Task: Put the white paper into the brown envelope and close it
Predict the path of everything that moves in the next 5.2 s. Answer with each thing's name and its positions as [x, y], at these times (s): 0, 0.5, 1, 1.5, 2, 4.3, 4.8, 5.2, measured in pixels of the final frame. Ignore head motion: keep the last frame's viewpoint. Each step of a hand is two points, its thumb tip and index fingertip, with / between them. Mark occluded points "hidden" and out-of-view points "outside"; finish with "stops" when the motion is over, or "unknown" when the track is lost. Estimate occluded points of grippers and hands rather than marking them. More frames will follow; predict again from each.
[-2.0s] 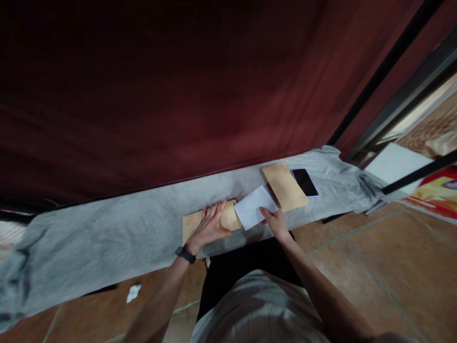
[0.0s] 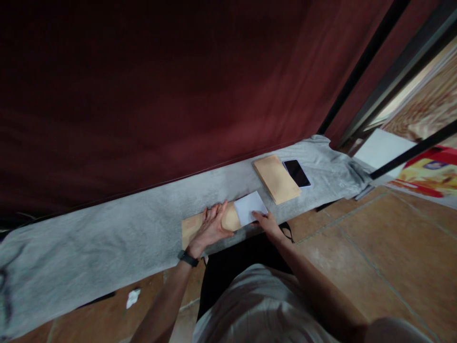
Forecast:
small brown envelope: [210, 225] [210, 225] [214, 226] [215, 225] [215, 225] [224, 206] [219, 206] [221, 209]
left hand: [232, 235]/[226, 201] [232, 235]/[227, 202] [236, 237]/[232, 203] [235, 238]/[234, 207] [235, 238]/[235, 216] [221, 227]/[237, 221] [238, 217]/[239, 205] [232, 216]/[232, 203]
right hand: [252, 212]/[253, 213] [255, 214]/[253, 216] [243, 221]/[241, 227] [242, 223]/[244, 229] [244, 224]/[245, 230] unknown

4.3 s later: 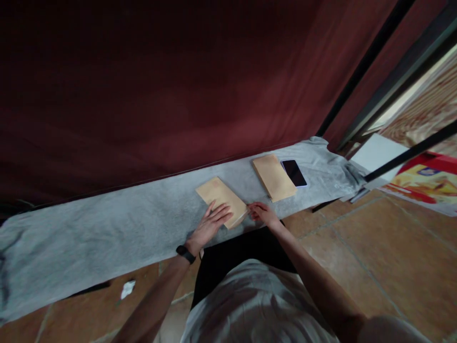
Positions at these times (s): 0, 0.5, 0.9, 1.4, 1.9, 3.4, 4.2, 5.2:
left hand: [218, 221]/[233, 216] [235, 212]/[236, 201] [229, 211]/[230, 198] [227, 212]/[228, 200] [229, 216]/[231, 205] [235, 225]/[235, 213] [232, 224]/[234, 214] [226, 229]/[232, 219]

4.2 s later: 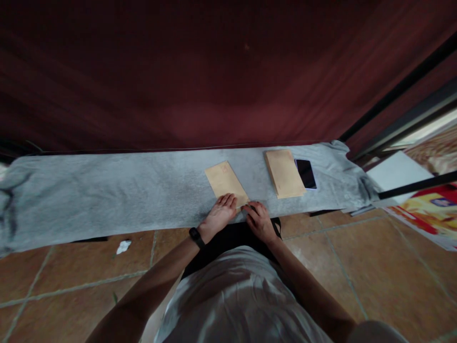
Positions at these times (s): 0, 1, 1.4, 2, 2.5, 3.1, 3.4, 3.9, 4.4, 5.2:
left hand: [235, 211]/[238, 201] [228, 214]/[235, 206] [227, 217]/[234, 208] [230, 215]/[233, 206] [228, 213]/[233, 207] [227, 209]/[232, 204] [227, 212]/[233, 206] [230, 220]/[230, 206] [236, 213]/[237, 202] [236, 184]/[237, 174]
right hand: [249, 217]/[243, 208] [242, 209]/[236, 204] [234, 203]/[228, 195] [218, 184]/[213, 176] [221, 187]/[218, 176] [240, 201]/[234, 196] [235, 218]/[230, 207] [242, 215]/[237, 203] stops

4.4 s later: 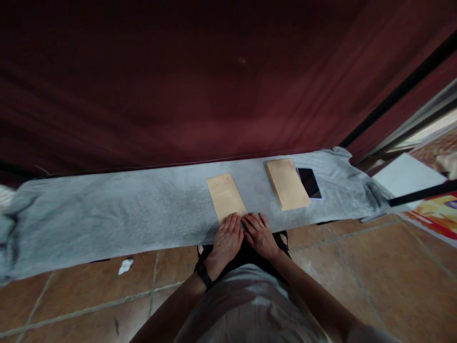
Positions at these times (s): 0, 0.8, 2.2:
left hand: [240, 230]/[240, 217] [238, 198]/[239, 187] [236, 244]/[231, 223]

